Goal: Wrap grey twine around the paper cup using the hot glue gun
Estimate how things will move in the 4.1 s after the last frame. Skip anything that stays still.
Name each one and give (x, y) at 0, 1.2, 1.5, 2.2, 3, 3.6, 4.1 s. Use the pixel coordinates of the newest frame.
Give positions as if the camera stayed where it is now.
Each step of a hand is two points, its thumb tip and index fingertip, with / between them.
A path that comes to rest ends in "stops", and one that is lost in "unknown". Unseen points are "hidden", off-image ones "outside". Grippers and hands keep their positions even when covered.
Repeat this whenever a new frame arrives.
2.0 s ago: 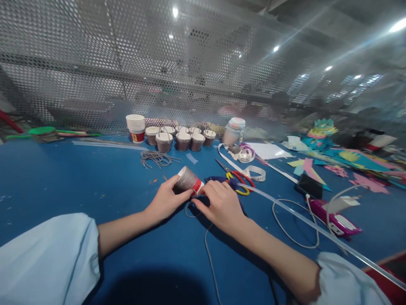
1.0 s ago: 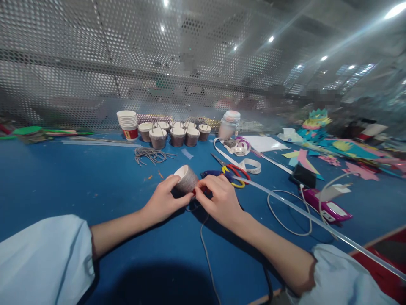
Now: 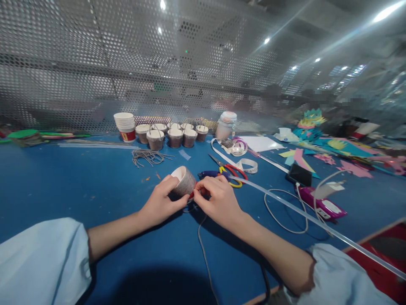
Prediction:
left hand: (187, 193)/(179, 197) (182, 185)/(179, 185) (183, 185)/(179, 186) (186, 185)/(186, 180) (182, 184)/(184, 185) (187, 190)/(180, 182) (186, 190)/(185, 183)
right hand: (197, 189)/(198, 194) (192, 198)/(192, 182) (192, 197)/(192, 182) (195, 195)/(195, 182) (195, 197)/(193, 183) (192, 202)/(191, 183) (223, 206)/(219, 210)

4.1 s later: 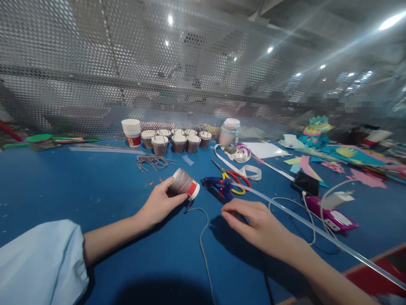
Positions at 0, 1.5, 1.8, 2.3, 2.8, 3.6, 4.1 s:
paper cup wrapped in grey twine: (185, 185) (186, 192) (188, 193) (189, 194) (186, 192) (187, 188) (186, 185)
long strand of grey twine: (202, 236) (201, 242) (200, 241) (201, 239) (201, 240) (200, 241) (202, 248)
left hand: (188, 195)/(187, 188) (187, 205)/(184, 206) (187, 208)/(185, 206) (184, 199)/(189, 200) (191, 201)/(191, 193) (189, 200)/(187, 192) (188, 197)/(188, 189)
right hand: (224, 213)/(220, 217) (196, 201)/(198, 208) (199, 200)/(201, 207) (205, 198)/(201, 200) (202, 201)/(199, 203) (195, 207)/(195, 211) (192, 221)/(193, 227)

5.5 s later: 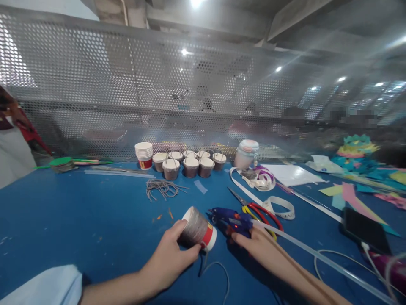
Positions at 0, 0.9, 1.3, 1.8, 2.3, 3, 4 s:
blue hot glue gun: (232, 221) (246, 258) (244, 264) (249, 258) (252, 260) (248, 271) (256, 259)
long strand of grey twine: (225, 273) (225, 297) (224, 297) (223, 298) (224, 299) (222, 304) outside
right hand: (235, 234)/(230, 238) (238, 267)/(246, 279) (239, 271)/(244, 280) (240, 267)/(249, 280) (242, 267)/(258, 284) (242, 278)/(255, 293) (246, 268)/(261, 291)

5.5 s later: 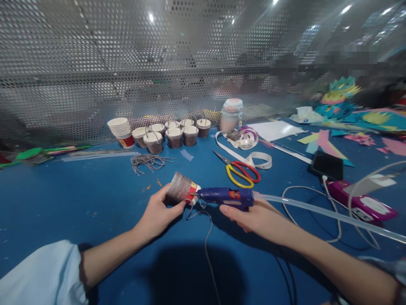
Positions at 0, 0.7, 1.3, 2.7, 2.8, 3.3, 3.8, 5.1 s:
paper cup wrapped in grey twine: (183, 189) (183, 189) (183, 192) (185, 202) (185, 203) (186, 204) (186, 205) (188, 201)
blue hot glue gun: (226, 197) (225, 189) (224, 182) stops
long strand of grey twine: (207, 239) (206, 242) (206, 247) (206, 254) (206, 254) (206, 256) (206, 256) (208, 258)
left hand: (188, 200)/(188, 190) (187, 200)/(186, 189) (186, 204)/(185, 196) (187, 217)/(184, 212) (188, 217)/(183, 212) (187, 216)/(183, 212) (185, 215)/(183, 213) (183, 200)/(186, 196)

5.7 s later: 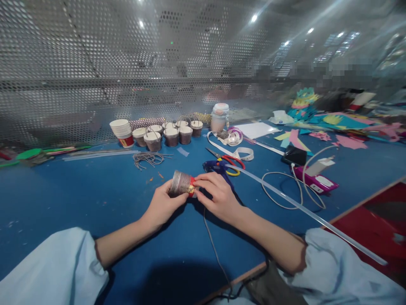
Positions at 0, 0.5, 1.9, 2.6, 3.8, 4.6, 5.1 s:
paper cup wrapped in grey twine: (184, 184) (185, 185) (174, 175) (176, 175) stops
blue hot glue gun: (216, 168) (216, 168) (216, 168) (208, 159) (205, 186) (205, 189) (208, 185)
long strand of grey twine: (206, 224) (206, 223) (204, 217) (205, 216) (205, 214) stops
left hand: (192, 194)/(189, 185) (191, 196)/(189, 187) (181, 181)/(178, 173) (183, 183)/(179, 176) (183, 184)/(181, 176) stops
right hand: (197, 190)/(193, 187) (197, 191)/(196, 193) (234, 185)/(237, 187) (205, 169)/(204, 173) (204, 191)/(209, 195) (206, 195)/(208, 196) (207, 192)/(211, 195)

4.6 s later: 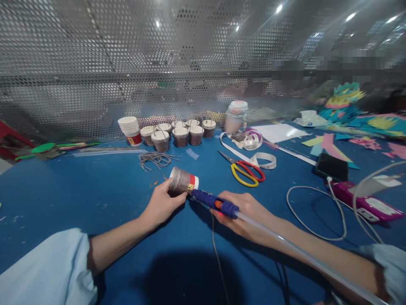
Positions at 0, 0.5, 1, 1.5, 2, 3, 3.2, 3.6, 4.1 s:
blue hot glue gun: (215, 202) (219, 199) (223, 196) (227, 190) (222, 201) (232, 179) (233, 170) (230, 180) (230, 181)
left hand: (188, 193)/(188, 184) (188, 193)/(189, 185) (186, 196)/(189, 187) stops
right hand: (215, 210)/(218, 211) (218, 208)/(223, 211) (220, 204)/(229, 211) (222, 198)/(227, 205) (219, 209)/(228, 215) (225, 188)/(245, 204) (226, 177)/(235, 191) (224, 188)/(239, 205) (224, 188)/(240, 207)

